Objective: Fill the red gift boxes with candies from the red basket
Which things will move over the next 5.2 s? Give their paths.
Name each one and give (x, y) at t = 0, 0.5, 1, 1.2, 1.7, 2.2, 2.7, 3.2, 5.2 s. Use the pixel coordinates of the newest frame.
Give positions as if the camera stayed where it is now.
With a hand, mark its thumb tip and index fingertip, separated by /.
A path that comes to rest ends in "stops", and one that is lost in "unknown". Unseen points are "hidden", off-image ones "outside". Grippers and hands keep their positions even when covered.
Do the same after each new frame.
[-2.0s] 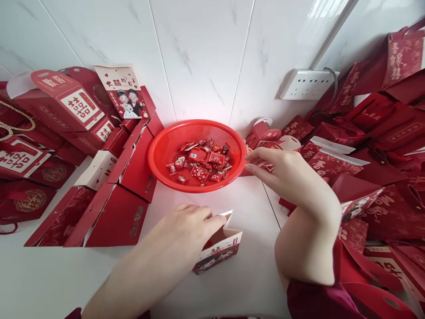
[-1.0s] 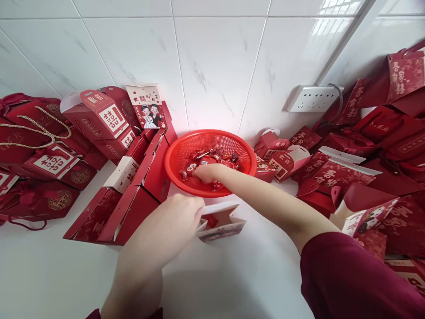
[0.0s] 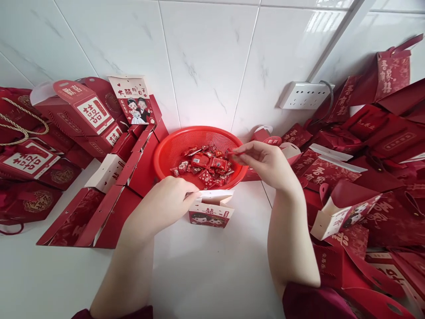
cream and red cartoon couple gift box: (212, 210) (208, 211) (208, 215) (207, 217) (208, 217) (212, 228) (220, 231) (220, 228) hidden
small red and white candy packet: hidden hidden hidden (221, 152) (205, 187) hidden hidden hidden hidden
left hand: (198, 192)/(183, 206) (196, 192)/(184, 206) (195, 192)/(185, 203) (193, 191)/(182, 201) (196, 191)/(193, 202) (195, 191)/(183, 205) (200, 199)/(196, 204) (201, 210)/(193, 213) (197, 220)/(206, 213)
right hand: (242, 156)/(235, 152) (211, 164)/(211, 162) (214, 165)/(217, 161) (222, 156)/(219, 152) (212, 196)/(199, 191) (222, 202)/(214, 202) (230, 197)/(227, 199) (227, 199)/(226, 204) unknown

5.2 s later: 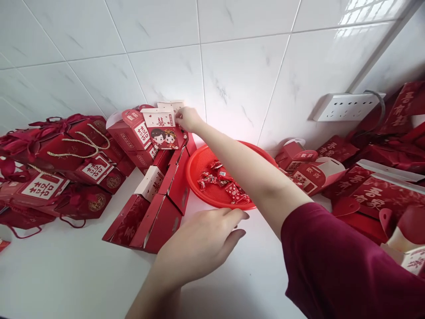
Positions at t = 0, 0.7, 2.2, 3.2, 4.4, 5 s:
small red double-happiness box with white lining: (315, 175) (315, 175) (239, 179) (251, 255) (250, 236) (244, 230)
left hand: (240, 232)/(245, 226) (243, 220)/(241, 202) (237, 192)/(240, 193) (245, 274)/(246, 227) (247, 257)/(238, 258) (236, 161)/(236, 160)

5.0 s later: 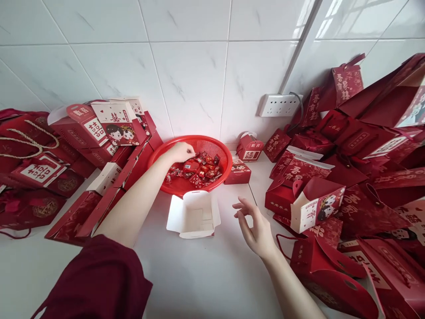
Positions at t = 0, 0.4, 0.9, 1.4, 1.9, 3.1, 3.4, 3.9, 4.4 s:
small red double-happiness box with white lining: (195, 214) (195, 214) (195, 214) (202, 222) (199, 217) (190, 220) stops
red snack packet with gold characters: hidden hidden (187, 153) (204, 225) (194, 226) stops
left hand: (193, 156)/(194, 156) (197, 167)/(196, 164) (184, 155)/(189, 147) (199, 211)/(211, 208) (188, 199)/(195, 200) (185, 169)/(191, 174) (184, 167)/(188, 172) (183, 170)/(189, 168) (184, 172)/(188, 178)
right hand: (242, 214)/(240, 199) (242, 214)/(238, 200) (240, 216)/(235, 204) (237, 218)/(231, 208) (226, 168)/(218, 166) (199, 172)/(186, 167) (211, 156)/(202, 162) (201, 164)/(198, 173) (205, 163)/(203, 177)

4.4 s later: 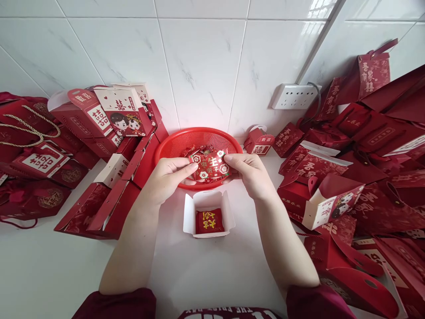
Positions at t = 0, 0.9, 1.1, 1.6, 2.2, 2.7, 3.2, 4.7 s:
small red double-happiness box with white lining: (209, 215) (209, 215) (209, 215) (209, 215) (209, 219) (211, 220) (210, 219) (11, 169)
red snack packet with white floral pattern: (209, 166) (211, 168) (211, 171) (213, 208) (211, 224) (211, 224) hidden hidden
left hand: (201, 164)/(203, 171) (200, 160)/(204, 162) (201, 163)/(205, 164) (193, 167)/(198, 168) (203, 233)/(208, 181) (208, 245)/(206, 216) (201, 225)/(204, 207) (19, 173)/outside
right hand: (225, 155)/(221, 171) (224, 156)/(224, 173) (223, 158)/(224, 175) (210, 193)/(211, 195) (225, 200)/(220, 187) (218, 246)/(216, 204) (222, 222)/(216, 206) (235, 213)/(235, 199)

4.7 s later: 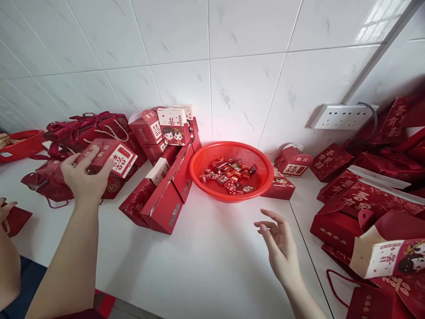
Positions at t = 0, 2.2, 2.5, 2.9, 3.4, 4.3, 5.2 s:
small red double-happiness box with white lining: (112, 159) (147, 166) stops
cream and red cartoon couple gift box: (280, 185) (279, 180) (276, 177) (279, 181) (254, 158) (240, 192) (251, 201)
left hand: (112, 162)/(91, 145) (265, 257)/(276, 243) (247, 224)/(255, 214) (240, 216)/(249, 206) (220, 164)/(227, 161) (228, 197)/(233, 198) (215, 213)/(237, 198)
right hand: (262, 226)/(263, 212) (281, 179)/(285, 171) (261, 181)/(277, 172) (270, 182)/(291, 178) (255, 193)/(264, 150) (261, 207)/(254, 202) (266, 227)/(267, 206)

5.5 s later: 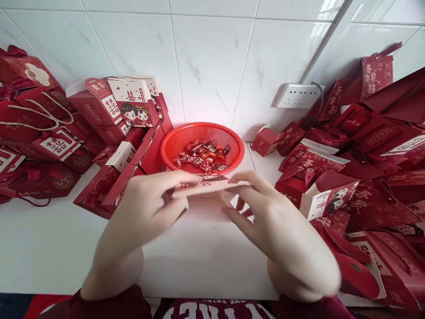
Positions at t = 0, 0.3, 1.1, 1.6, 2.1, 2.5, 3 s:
cream and red cartoon couple gift box: (207, 188) (203, 210) (210, 191) (207, 197) (202, 199) (202, 196) (205, 193)
shiny red wrapped candy: hidden hidden hidden hidden hidden (188, 150) (205, 130)
left hand: (178, 195)/(199, 183) (179, 193)/(201, 187) (215, 197)/(225, 182) (204, 194)/(214, 185) (201, 190)/(215, 184) (208, 184)/(218, 185) (206, 179)/(218, 176)
right hand: (231, 205)/(227, 204) (224, 218)/(225, 210) (219, 198)/(223, 194) (223, 176)/(219, 174) (191, 149)/(192, 147) (185, 153)/(186, 152) (210, 132)/(205, 135)

